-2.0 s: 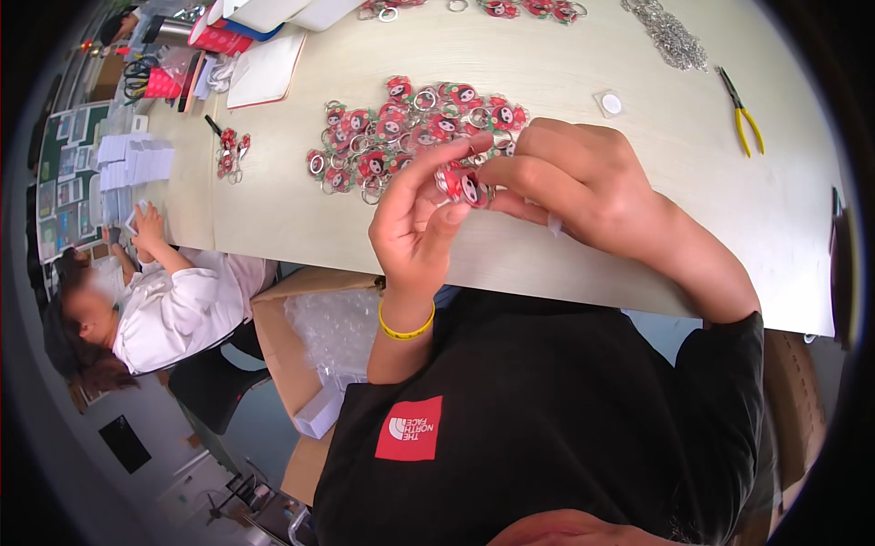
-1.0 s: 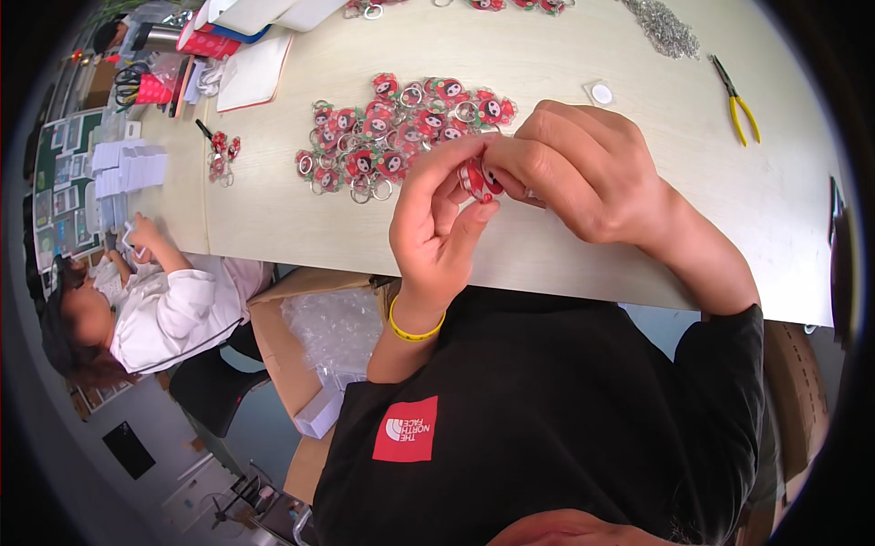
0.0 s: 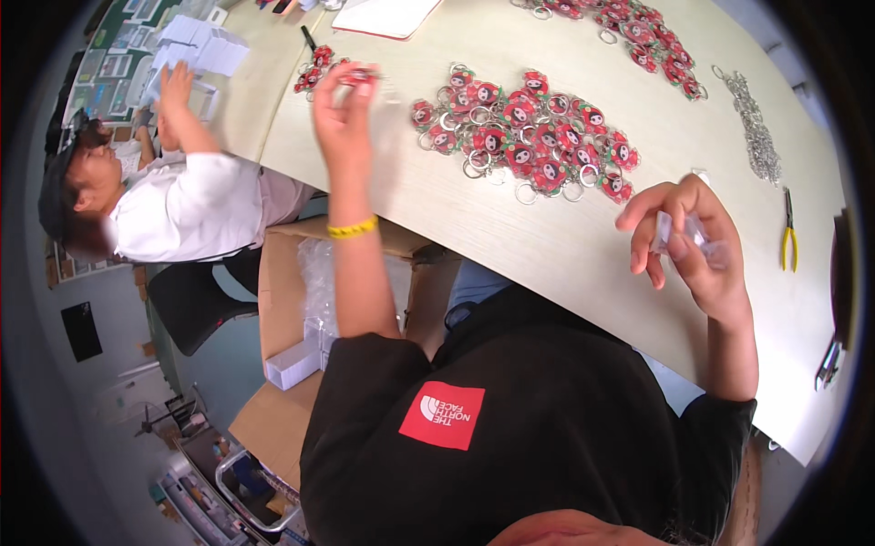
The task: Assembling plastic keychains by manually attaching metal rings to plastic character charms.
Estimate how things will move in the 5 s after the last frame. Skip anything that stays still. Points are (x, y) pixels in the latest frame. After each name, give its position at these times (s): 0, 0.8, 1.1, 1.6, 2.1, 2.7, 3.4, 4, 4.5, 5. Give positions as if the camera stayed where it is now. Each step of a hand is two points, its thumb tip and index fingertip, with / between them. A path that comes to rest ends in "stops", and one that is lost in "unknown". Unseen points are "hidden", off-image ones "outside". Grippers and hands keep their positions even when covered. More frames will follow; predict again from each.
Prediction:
red character keychain: (422, 113) (412, 113) (441, 81) (638, 177) (627, 171) (625, 193) (644, 172) (647, 209) (639, 192) (631, 191)
wad of clear plastic film: (688, 238) (662, 213) (658, 215) (681, 196) (674, 216) (662, 219) (691, 191) (681, 207) (684, 233) (662, 201)
left hand: (366, 83)/(354, 66) (412, 130)/(408, 91) (448, 110)/(443, 58) (628, 213)/(634, 124) (610, 189)/(626, 131) (617, 210)/(620, 163) (619, 198)/(618, 134) (629, 255)/(631, 151) (626, 211)/(637, 155) (619, 208)/(625, 154)
right hand: (663, 231)/(671, 220) (661, 187)/(640, 214) (620, 199)/(620, 193) (649, 179)/(637, 182) (637, 201)/(644, 186) (628, 211)/(643, 191) (669, 177)/(647, 176) (657, 196)/(627, 192) (642, 220)/(654, 206) (632, 196)/(639, 179)

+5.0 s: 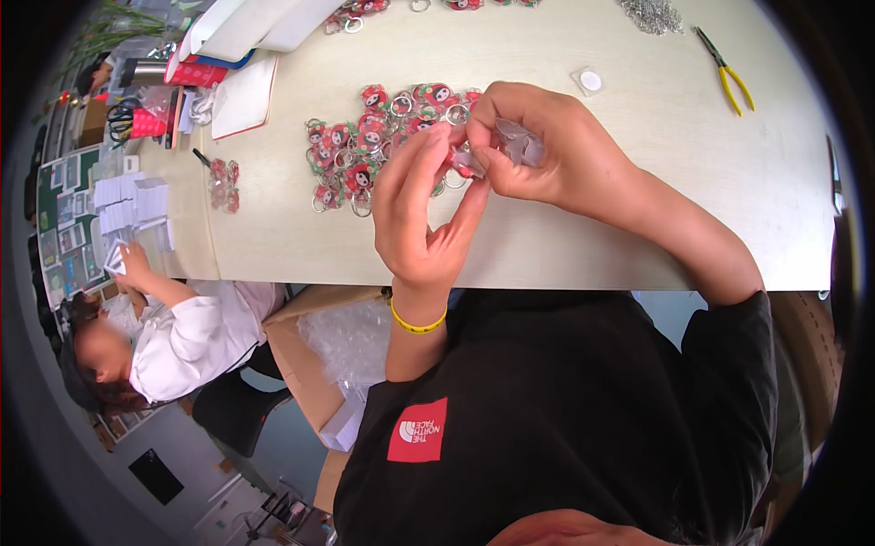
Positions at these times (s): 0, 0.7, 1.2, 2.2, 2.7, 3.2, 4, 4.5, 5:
red character keychain: (462, 162) (259, 177) (220, 180) hidden hidden hidden hidden hidden hidden
wad of clear plastic film: (518, 142) (524, 105) (563, 123) (525, 158) (537, 173) (523, 176) (534, 147) (534, 189) (526, 156)
left hand: (485, 174)/(433, 132) (311, 169)/(219, 177) (237, 176)/(208, 170) (465, 189)/(443, 138) (470, 181)/(435, 138) (479, 198)/(445, 154) (446, 213)/(434, 142) (455, 207)/(409, 142) (477, 198)/(432, 151)
right hand: (480, 159)/(480, 137) (509, 90)/(504, 104) (521, 66)/(513, 104) (481, 156)/(481, 152) (496, 174)/(489, 161) (493, 175)/(492, 164) (477, 156)/(484, 175) (492, 195)/(483, 174) (490, 175)/(489, 154)

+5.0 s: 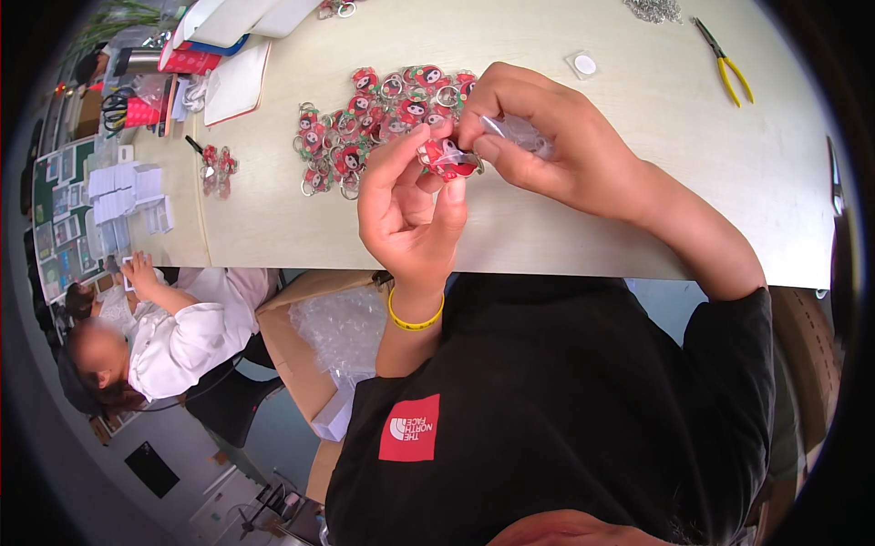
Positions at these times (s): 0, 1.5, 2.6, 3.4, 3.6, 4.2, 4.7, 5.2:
red character keychain: (448, 158) hidden (424, 187) hidden hidden (410, 180) (445, 197) (422, 191)
red character keychain: hidden (469, 160) (456, 166) (433, 143) (449, 152) (436, 156) (488, 180) (454, 164)
wad of clear plastic film: (520, 135) (520, 125) (520, 148) (531, 99) (517, 120) (538, 169) (538, 94) (534, 192)
left hand: (468, 177)/(421, 128) (479, 180)/(444, 119) (481, 193)/(440, 149) (405, 152)/(417, 153) (415, 147)/(427, 152) (461, 176)/(411, 131) (489, 200)/(450, 148) (478, 185)/(432, 141)
right hand: (482, 154)/(481, 133) (477, 156)/(489, 157) (490, 174)/(488, 154) (503, 99)/(487, 95) (473, 135)/(476, 131) (484, 172)/(473, 151) (497, 116)/(490, 91) (501, 164)/(490, 147)

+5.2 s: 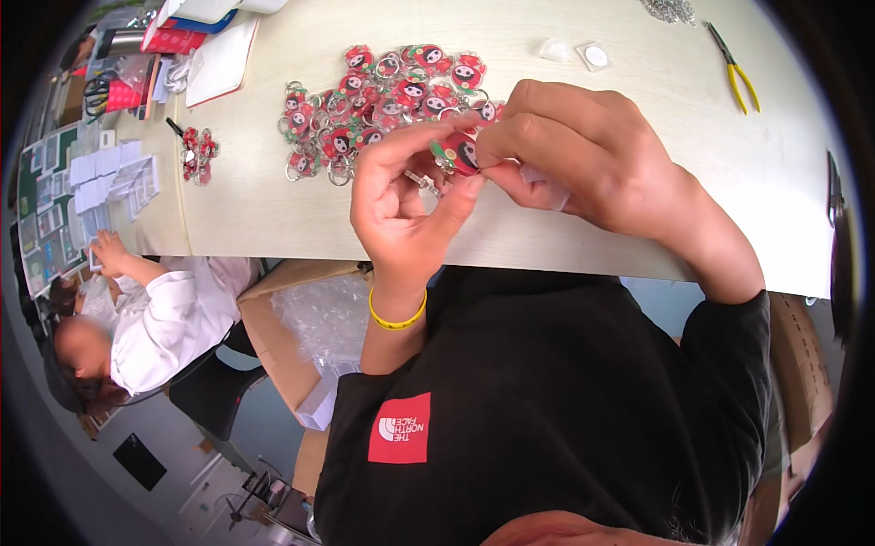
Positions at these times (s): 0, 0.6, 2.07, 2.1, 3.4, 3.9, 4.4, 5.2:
red character keychain: (421, 182) (439, 175) hidden hidden hidden hidden hidden hidden
red character keychain: (459, 153) (485, 162) (193, 133) (193, 135) hidden hidden hidden hidden
red character keychain: hidden hidden (487, 115) (487, 115) (487, 115) (487, 115) (487, 115) (502, 137)
wad of clear plastic film: (545, 188) (537, 97) (643, 115) (643, 115) hidden hidden hidden hidden
left hand: (483, 177)/(435, 127) (495, 185)/(457, 130) (192, 123)/(192, 125) (190, 124)/(190, 125) (297, 299)/(302, 258) (305, 336)/(299, 329) (303, 332)/(282, 320) (500, 155)/(481, 107)
right hand: (510, 156)/(501, 137) (512, 97)/(513, 70) (640, 81)/(636, 93) (639, 81)/(635, 92) (303, 290)/(266, 263) (352, 319)/(327, 288) (523, 145)/(509, 102) (539, 157)/(531, 110)

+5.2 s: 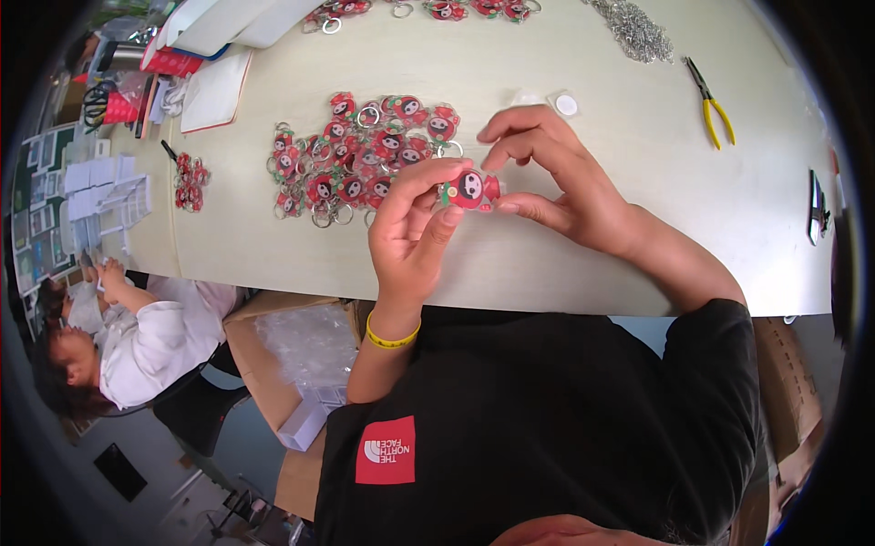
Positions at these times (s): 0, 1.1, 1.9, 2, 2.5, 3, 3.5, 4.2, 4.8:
red character keychain: (470, 188) (469, 199) (445, 211) (456, 215) (462, 216) (468, 217) (471, 234) (375, 227) (395, 222)
left hand: (465, 210)/(449, 165) (474, 223)/(445, 193) (429, 237)/(409, 202) (435, 237)/(420, 198) (466, 249)/(442, 196) (474, 247)/(450, 198) (486, 259)/(451, 218) (347, 230)/(377, 200) (352, 218)/(389, 194)
right hand: (501, 212)/(494, 169) (494, 220)/(494, 200) (542, 166)/(529, 143) (499, 221)/(496, 197) (488, 222)/(484, 202) (495, 240)/(497, 229) (490, 232)/(492, 218) (517, 98)/(509, 89) (474, 138)/(468, 112)

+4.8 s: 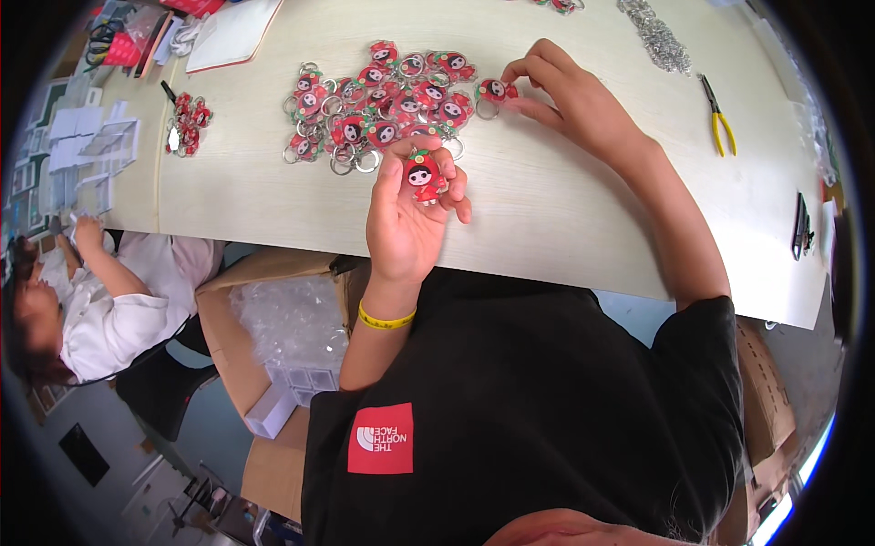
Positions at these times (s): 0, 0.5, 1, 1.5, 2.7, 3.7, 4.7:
red character keychain: (422, 177) (448, 188) (441, 204) (450, 210) (438, 212) (448, 213) hidden
red character keychain: (496, 91) (489, 178) (485, 184) (496, 193) (483, 187) (490, 196) (488, 173)
left hand: (387, 160)/(432, 141) (473, 201)/(463, 140) (485, 213)/(444, 170) (494, 222)/(458, 186) (492, 216)/(443, 189) (500, 222)/(464, 184) (463, 183)/(466, 130)
right hand: (515, 106)/(513, 80) (513, 206)/(510, 152) (514, 207)/(513, 187) (514, 189)/(516, 171) (516, 208)/(511, 188) (516, 195)/(520, 181) (510, 162)/(504, 169)

